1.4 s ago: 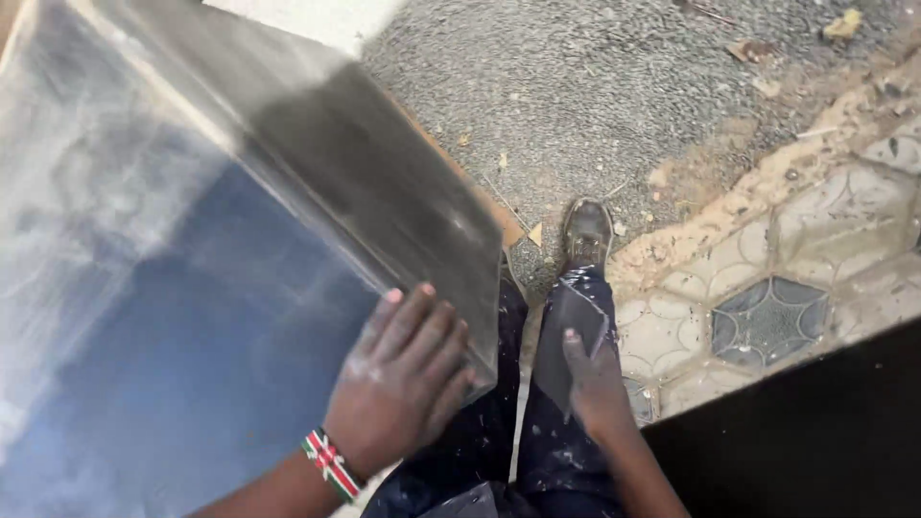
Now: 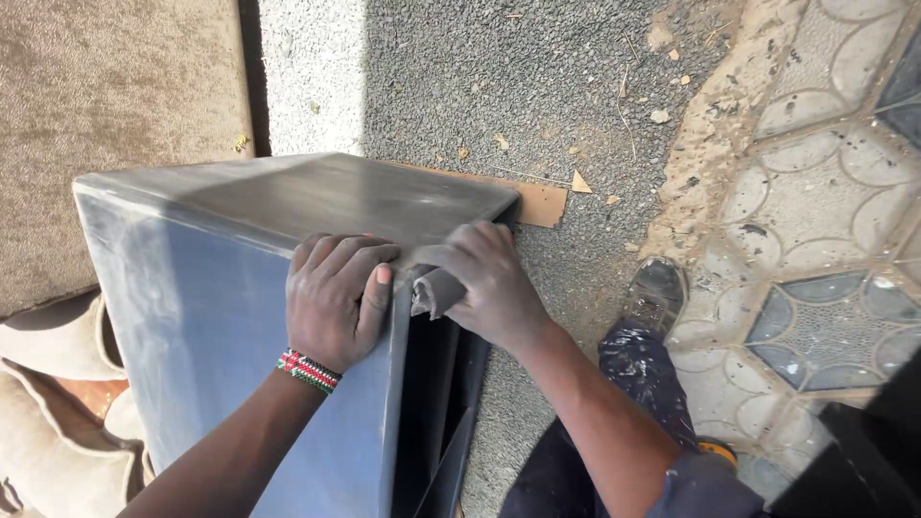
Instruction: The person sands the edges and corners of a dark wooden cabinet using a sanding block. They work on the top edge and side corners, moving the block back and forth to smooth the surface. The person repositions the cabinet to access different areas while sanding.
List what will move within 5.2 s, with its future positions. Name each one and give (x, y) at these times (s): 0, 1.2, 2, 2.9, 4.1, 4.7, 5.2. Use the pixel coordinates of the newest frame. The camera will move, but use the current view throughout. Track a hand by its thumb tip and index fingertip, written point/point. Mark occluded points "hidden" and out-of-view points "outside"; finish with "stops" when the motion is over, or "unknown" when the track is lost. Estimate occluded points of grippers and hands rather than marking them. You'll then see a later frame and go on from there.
dark gray sandpaper sheet: (437, 292) (393, 299) (433, 314) (428, 308) (426, 232) (522, 254) (448, 252)
left hand: (385, 269)/(399, 255) (364, 265)/(364, 274) (361, 266)/(368, 274) (364, 265)/(369, 272) (359, 273)/(375, 270) (377, 271)/(394, 259) (378, 270)/(390, 257)
right hand: (420, 293)/(428, 267) (405, 320)/(394, 273) (432, 272)/(434, 290) (425, 266)/(429, 283) (431, 219)/(448, 237) (529, 240)/(510, 254) (471, 229)/(474, 255)

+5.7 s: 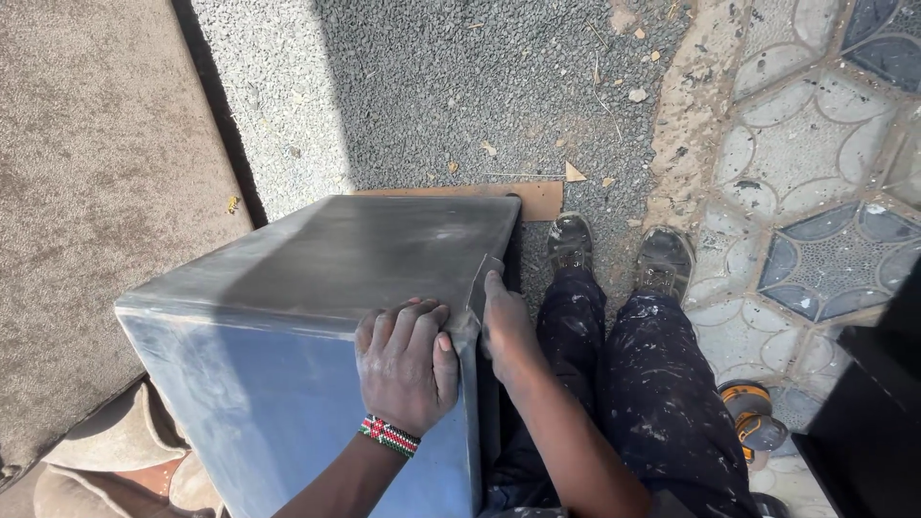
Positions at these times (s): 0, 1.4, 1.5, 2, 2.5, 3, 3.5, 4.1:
dark gray sandpaper sheet: (484, 288) (463, 290) (456, 276) (472, 295) (459, 292) (515, 222) (570, 206) (522, 194)
left hand: (444, 338)/(447, 316) (437, 327)/(429, 308) (434, 325)/(425, 306) (431, 306)/(438, 293) (490, 171)/(475, 187) (525, 222)/(513, 213) (534, 193)/(527, 192) (512, 201)/(514, 197)
right hand: (494, 270)/(477, 305) (453, 260)/(464, 256) (458, 248)/(471, 251) (472, 252)/(478, 255) (451, 288)/(461, 244) (512, 196)/(519, 209) (566, 207)/(583, 199) (525, 183)/(518, 192)

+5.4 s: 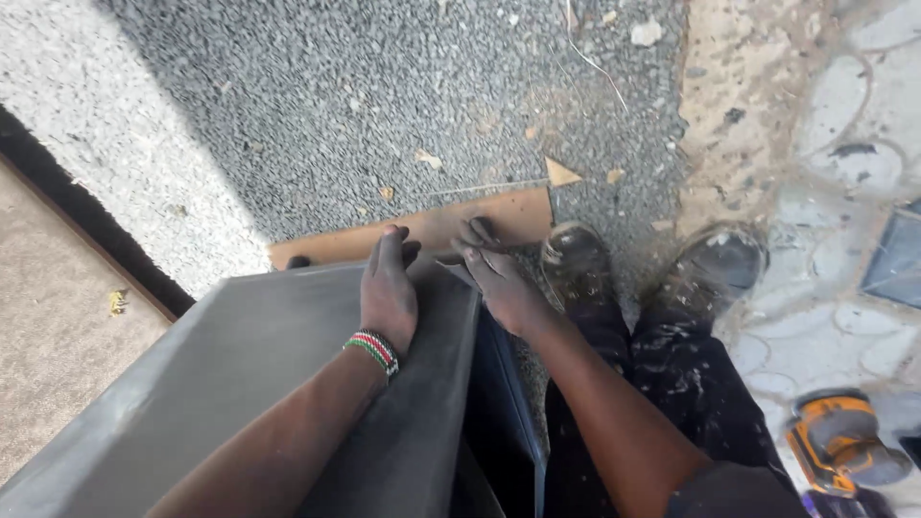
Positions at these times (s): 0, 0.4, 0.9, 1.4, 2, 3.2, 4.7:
dark gray sandpaper sheet: (458, 269) (470, 264) (460, 317) (476, 269) (494, 312) (479, 310) (486, 287)
left hand: (393, 228)/(411, 222) (424, 234)/(436, 257) (418, 245)/(429, 268) (423, 243)/(427, 242) (438, 261)/(452, 253) (438, 276)/(455, 257) (444, 247)/(450, 239)
right hand: (455, 280)/(461, 255) (476, 275)/(485, 272) (502, 377)/(461, 308) (488, 280)/(464, 241) (492, 251)/(520, 251) (472, 326)/(456, 343) (472, 271)/(480, 284)

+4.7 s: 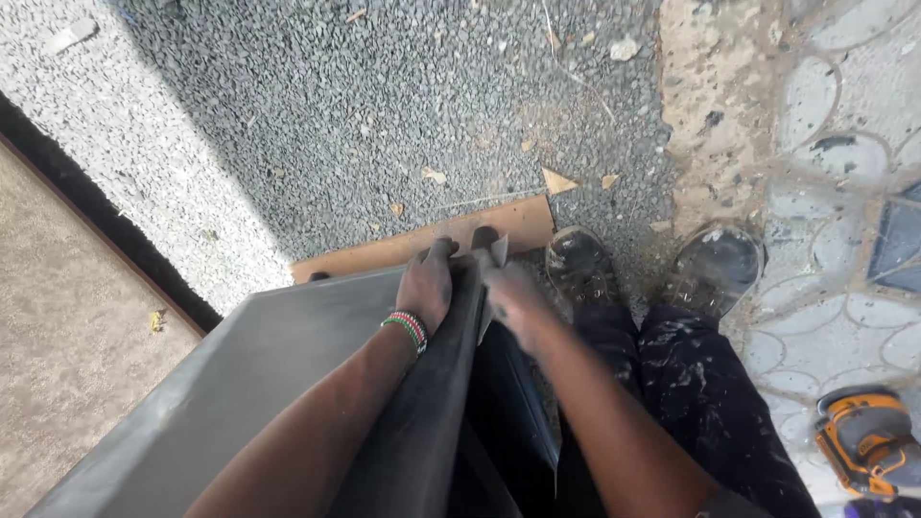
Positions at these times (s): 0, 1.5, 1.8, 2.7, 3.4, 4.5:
dark gray sandpaper sheet: (491, 281) (467, 336) outside outside outside outside
left hand: (450, 244)/(457, 239) outside/(345, 513) outside outside outside outside
right hand: (476, 265)/(486, 279) (467, 369)/(457, 352) outside outside outside outside

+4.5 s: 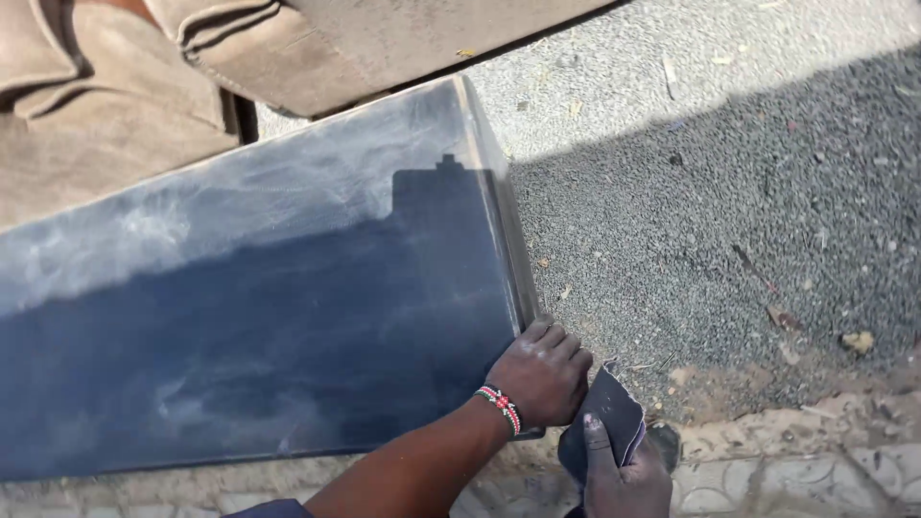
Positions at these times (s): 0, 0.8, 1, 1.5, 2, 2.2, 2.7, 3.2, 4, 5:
dark gray sandpaper sheet: (604, 424) (398, 323) (374, 253) (423, 221) outside outside (518, 468) (444, 443) (487, 506) (406, 498)
right hand: (595, 415)/(612, 412) (390, 303)/(408, 292) (370, 241)/(350, 228) (425, 237)/(396, 235) outside outside (369, 493)/(347, 479) (368, 476)/(345, 458) (376, 487)/(351, 460) (335, 466)/(333, 443)

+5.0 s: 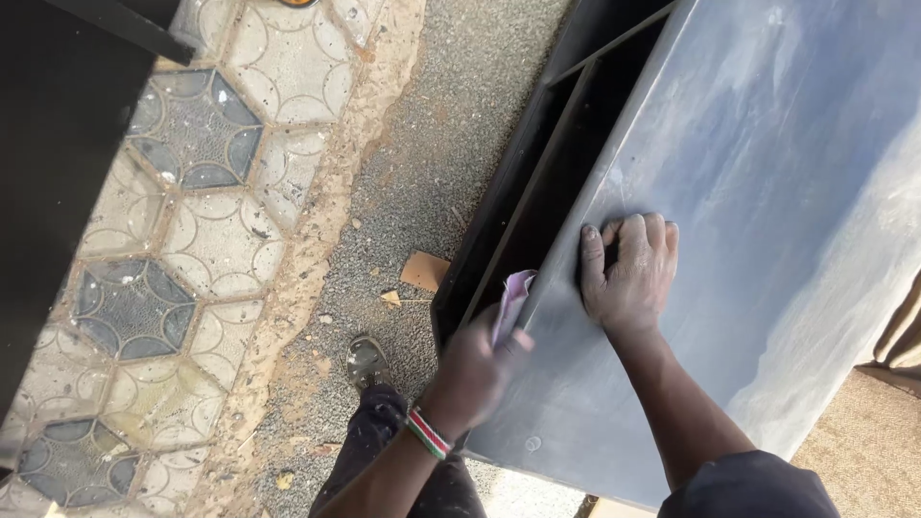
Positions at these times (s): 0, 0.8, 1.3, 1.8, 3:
dark gray sandpaper sheet: (514, 307) (533, 295) (520, 316) (522, 301) (580, 197)
left hand: (518, 338)/(515, 313) (535, 253)/(548, 252) (529, 263)/(535, 268) (530, 270)/(538, 302) (576, 189)/(564, 223)
right hand: (588, 229)/(610, 246) (640, 215)/(658, 197) (613, 215)/(643, 201) (599, 212)/(644, 200) (604, 219)/(650, 198)

